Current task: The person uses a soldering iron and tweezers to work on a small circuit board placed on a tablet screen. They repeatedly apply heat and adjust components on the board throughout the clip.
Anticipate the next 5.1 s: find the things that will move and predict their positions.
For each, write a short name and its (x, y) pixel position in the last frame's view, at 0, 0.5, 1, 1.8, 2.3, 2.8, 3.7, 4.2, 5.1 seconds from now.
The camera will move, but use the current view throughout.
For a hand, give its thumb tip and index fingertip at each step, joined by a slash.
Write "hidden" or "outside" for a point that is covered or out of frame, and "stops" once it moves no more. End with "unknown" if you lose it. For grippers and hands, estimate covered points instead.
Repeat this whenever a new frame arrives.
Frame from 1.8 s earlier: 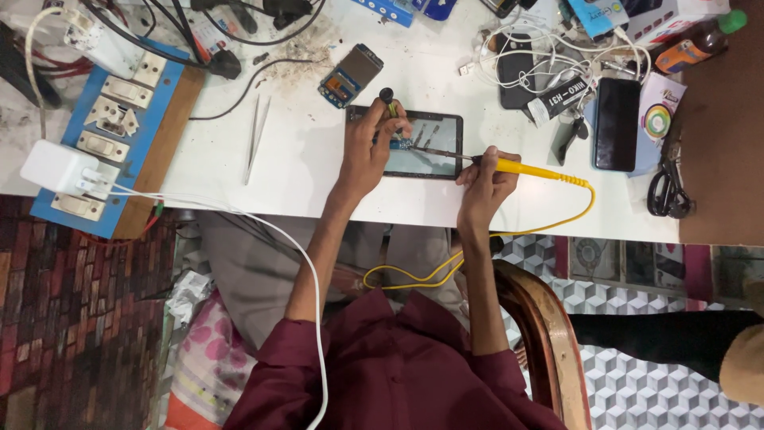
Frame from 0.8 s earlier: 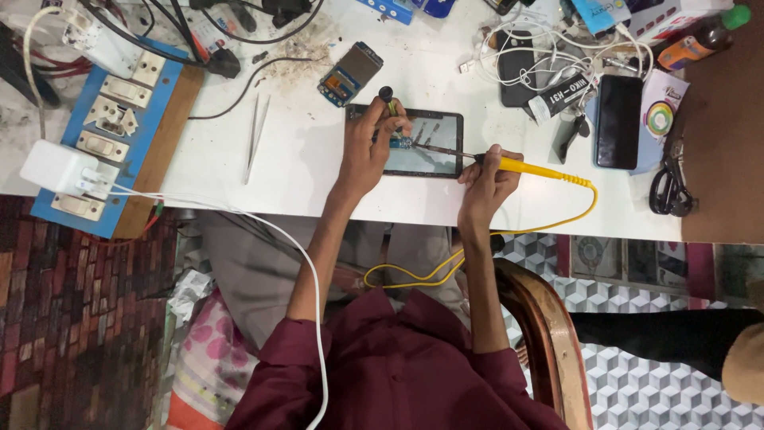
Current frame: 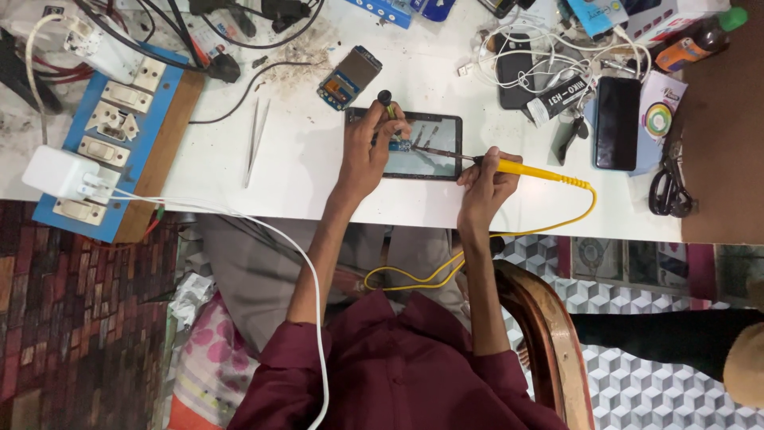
green and black screwdriver: (392, 111) (388, 111) (367, 350) (384, 201) (392, 135) (379, 111) (381, 117) stops
left hand: (396, 117)/(402, 115) (394, 115)/(400, 118) (420, 282)/(437, 274) (427, 355)/(443, 325) (404, 145)/(413, 150) (370, 100)/(388, 110) (375, 107)/(391, 112) (383, 109)/(396, 115) (381, 112)/(395, 116)

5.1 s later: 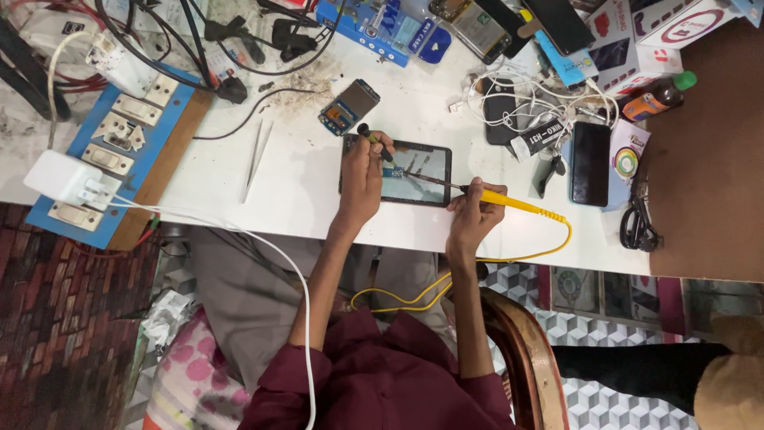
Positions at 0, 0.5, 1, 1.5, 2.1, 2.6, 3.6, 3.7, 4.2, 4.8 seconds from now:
green and black screwdriver: (380, 147) (376, 146) (377, 146) (380, 146) (381, 146) (381, 147) (382, 146) (379, 145) (331, 166) (303, 167)
left hand: (377, 142)/(389, 145) (373, 140)/(387, 146) (374, 140)/(387, 149) (376, 142)/(390, 146) (377, 142)/(390, 147) (377, 141)/(389, 146) (379, 140)/(393, 147) (376, 137)/(391, 145) (320, 193)/(343, 179) (261, 197)/(245, 183)

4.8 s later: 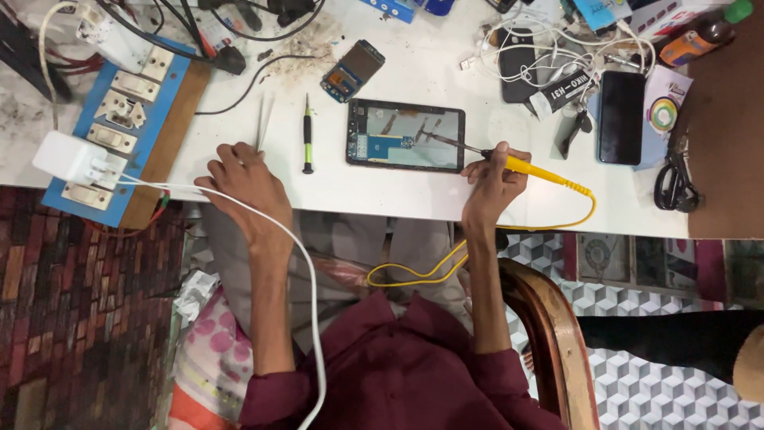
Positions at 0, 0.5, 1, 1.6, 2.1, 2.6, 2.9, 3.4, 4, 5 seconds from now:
yellow soldering iron: (513, 164) (505, 157) (501, 158) (504, 156) (499, 157) stops
green and black screwdriver: (307, 135) (273, 125) (231, 108) stops
metal tweezers: (263, 129) (274, 198) (318, 164) (320, 165) (318, 165) (320, 166) (326, 165) (349, 154) (352, 159) (334, 162)
small blue circuit board: (382, 146) (382, 146) (385, 138) (394, 137) stops
left hand: (265, 168)/(247, 154) (265, 195)/(276, 166) (292, 171)/(307, 174) (293, 174)/(312, 176) (290, 174)/(310, 178) (292, 177)/(311, 183) (306, 167)/(315, 179) (330, 161)/(336, 167) (334, 162)/(335, 183) (312, 170)/(321, 178)
right hand: (504, 144)/(498, 154) (492, 144)/(489, 151) (488, 141)/(486, 149) (490, 140)/(487, 149) (483, 140)/(481, 149) stops

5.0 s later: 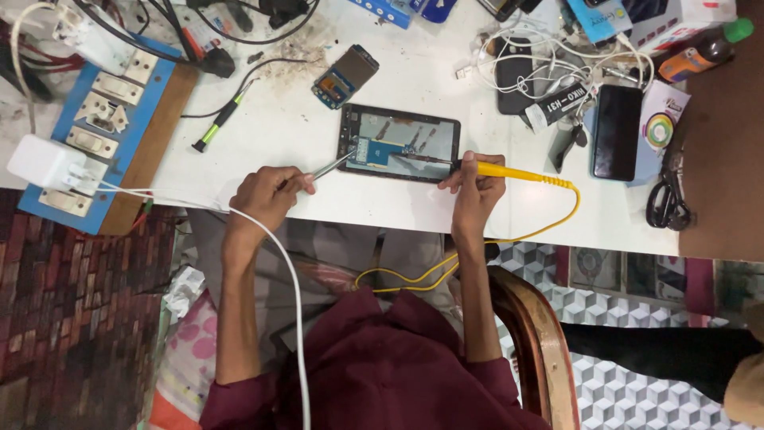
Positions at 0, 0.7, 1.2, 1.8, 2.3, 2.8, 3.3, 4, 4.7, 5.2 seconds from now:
yellow soldering iron: (487, 168) (485, 171) (495, 174) (496, 173) (496, 176) (508, 179) (504, 176) (505, 174) (504, 175) (493, 162)
metal tweezers: (323, 171) (332, 165) (338, 170) (336, 168) (343, 166) (341, 164) (345, 167) (345, 165) (345, 167) (342, 171)
left hand: (302, 180)/(311, 187) (319, 171)/(327, 173) (328, 173)/(326, 189) (327, 180)/(327, 186) (339, 166)/(330, 195) (337, 164)/(330, 193) (340, 169)/(336, 194) stops
right hand: (470, 153)/(470, 160) (467, 154)/(467, 162) (480, 155)/(478, 161) (484, 156)/(483, 165) (483, 158)/(483, 168) (500, 163)/(493, 172) (493, 160)/(488, 170) (496, 160)/(490, 171) (494, 159)/(490, 172) (472, 140)/(472, 161)

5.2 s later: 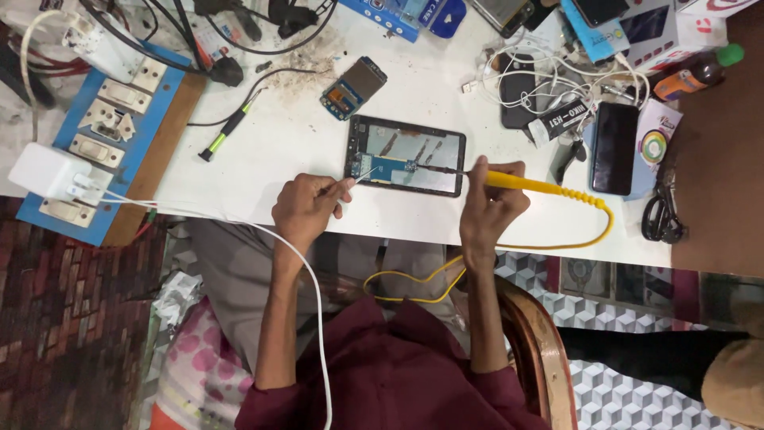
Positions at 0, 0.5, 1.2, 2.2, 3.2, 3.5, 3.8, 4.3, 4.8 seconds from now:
yellow soldering iron: (505, 179) (492, 139) (512, 184) stops
right hand: (484, 157)/(484, 177) (466, 123)/(477, 148) (491, 159)/(481, 175) (501, 170)/(497, 175) stops

